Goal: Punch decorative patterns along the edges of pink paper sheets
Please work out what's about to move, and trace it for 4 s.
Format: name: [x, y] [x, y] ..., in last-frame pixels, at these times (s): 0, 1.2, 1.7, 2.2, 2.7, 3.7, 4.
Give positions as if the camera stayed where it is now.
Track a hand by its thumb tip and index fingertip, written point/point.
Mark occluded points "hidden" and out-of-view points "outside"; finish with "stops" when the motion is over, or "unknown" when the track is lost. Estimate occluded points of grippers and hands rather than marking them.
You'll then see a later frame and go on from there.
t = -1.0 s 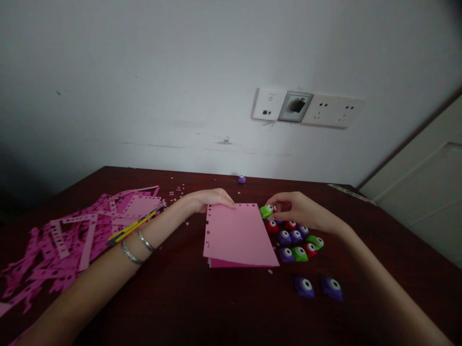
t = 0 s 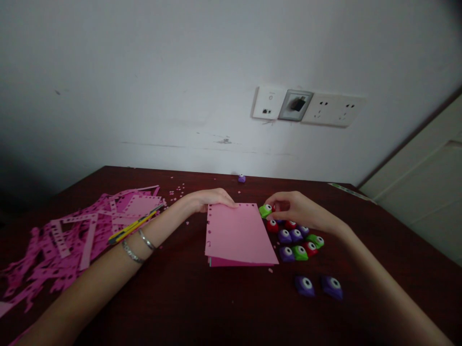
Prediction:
light pink paper sheet with punched edges: [237, 233] [237, 244] [236, 247] stops
green craft punch: [266, 210] [253, 222] stops
left hand: [238, 208]/[236, 214] [237, 220]/[234, 224] [238, 226]/[230, 218] [243, 211]/[234, 216] [257, 218]/[244, 229] [261, 227]/[246, 230] [256, 225]/[240, 226]
right hand: [268, 216]/[266, 211] [255, 228]/[252, 222] [256, 229]/[252, 224] [257, 216]/[265, 227] [252, 221]/[269, 231] [253, 227]/[264, 230] [254, 224]/[266, 228]

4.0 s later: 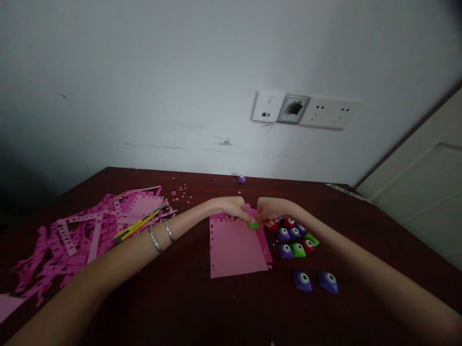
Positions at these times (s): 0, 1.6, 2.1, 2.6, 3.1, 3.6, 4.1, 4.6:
green craft punch: [253, 224] [282, 195] stops
purple craft punch: [242, 180] [242, 180] [242, 180] [241, 180] [243, 180] [257, 193] [261, 207] [262, 211]
left hand: [256, 223]/[241, 224] [238, 236]/[232, 229] [241, 214]/[236, 211] [240, 184]/[239, 179] [243, 182]/[242, 178] [254, 198]/[253, 192] [259, 215]/[258, 207] [242, 215]/[240, 210]
right hand: [253, 222]/[266, 226] [283, 200]/[285, 198] [284, 195]/[284, 195] [288, 197]/[285, 199] [283, 199]/[280, 202] [278, 198]/[273, 193] [267, 214]/[261, 209] [267, 218]/[263, 212]

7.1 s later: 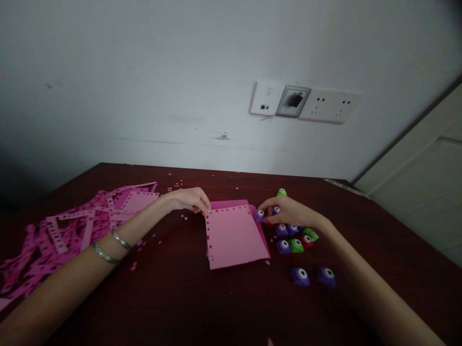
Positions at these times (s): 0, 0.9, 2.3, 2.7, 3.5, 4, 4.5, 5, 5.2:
purple craft punch: [259, 215] [259, 217] [256, 219] [254, 222] stops
left hand: [210, 214]/[209, 214] [210, 214]/[209, 213] [213, 216]/[213, 215] [213, 216]/[213, 216] [216, 219]/[212, 214] [242, 207]/[235, 216] [257, 220]/[247, 224] [255, 226]/[247, 227] [255, 227]/[247, 227]
right hand: [267, 221]/[257, 216] [267, 222]/[256, 216] [264, 223]/[253, 217] [261, 225]/[251, 222] [259, 227]/[257, 226] [255, 217]/[270, 229] [249, 222]/[267, 232] [257, 224]/[269, 229] [257, 224]/[267, 227]

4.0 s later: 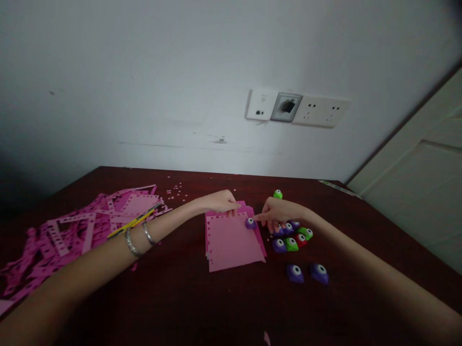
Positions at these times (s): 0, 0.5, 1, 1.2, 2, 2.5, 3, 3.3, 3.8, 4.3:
purple craft punch: [250, 223] [251, 224] [252, 224] [252, 224] [251, 224] [251, 225] [256, 221] [277, 202] [301, 214] [303, 214]
left hand: [240, 208]/[233, 216] [253, 220]/[244, 224] [252, 226]/[244, 227] [252, 227]/[244, 227] [237, 233]/[228, 227] [233, 239]/[227, 228] [232, 238]/[225, 227] [232, 238]/[225, 228] [232, 238]/[225, 228] [221, 227]/[220, 214]
right hand: [252, 217]/[266, 229] [246, 222]/[263, 231] [253, 224]/[265, 228] [254, 224]/[263, 227] [254, 219]/[260, 223] [255, 228]/[252, 224] [262, 223]/[257, 218] [281, 206]/[279, 203] [303, 214]/[302, 213] [302, 207]/[300, 204]

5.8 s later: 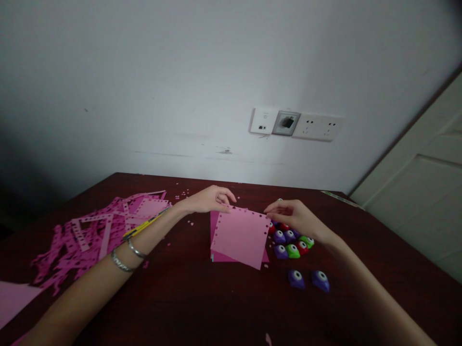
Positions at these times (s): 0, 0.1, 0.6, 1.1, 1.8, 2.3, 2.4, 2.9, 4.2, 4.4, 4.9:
left hand: [232, 212]/[235, 204] [232, 210]/[233, 206] [237, 212]/[236, 213] [237, 212]/[237, 213] [239, 213]/[239, 214] [242, 212]/[241, 214] [241, 211]/[241, 213] [241, 211]/[242, 213] [239, 215]/[241, 216] stops
right hand: [269, 216]/[265, 215] [271, 215]/[266, 214] [252, 214]/[246, 208] [245, 213]/[241, 214] [245, 213]/[243, 216] [246, 212]/[242, 215] [246, 211]/[242, 212] [245, 212]/[242, 214] [242, 214]/[241, 219] stops

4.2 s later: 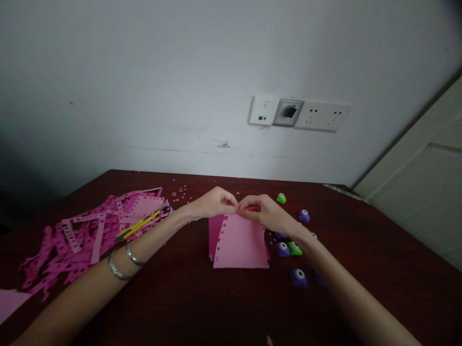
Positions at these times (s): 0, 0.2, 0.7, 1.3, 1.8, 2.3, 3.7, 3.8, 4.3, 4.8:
light pink paper sheet with punched edges: [242, 240] [242, 241] [242, 244] [244, 246] [243, 245] [244, 246] [247, 240] [247, 240] [244, 249] [244, 249]
left hand: [237, 213]/[239, 214] [237, 213]/[239, 215] [236, 214]/[238, 216] [237, 216]/[239, 219] [238, 213]/[240, 215] [237, 214]/[239, 217] [235, 218]/[235, 216] [235, 218]/[235, 216] [233, 207]/[235, 204] [239, 206]/[241, 205]
right hand: [241, 213]/[239, 217] [240, 213]/[240, 217] [240, 214]/[239, 218] [239, 217]/[240, 220] [240, 214]/[240, 218] [240, 215]/[241, 220] [244, 208]/[243, 213] [244, 209]/[243, 213] [248, 202]/[245, 205] [244, 204]/[240, 207]

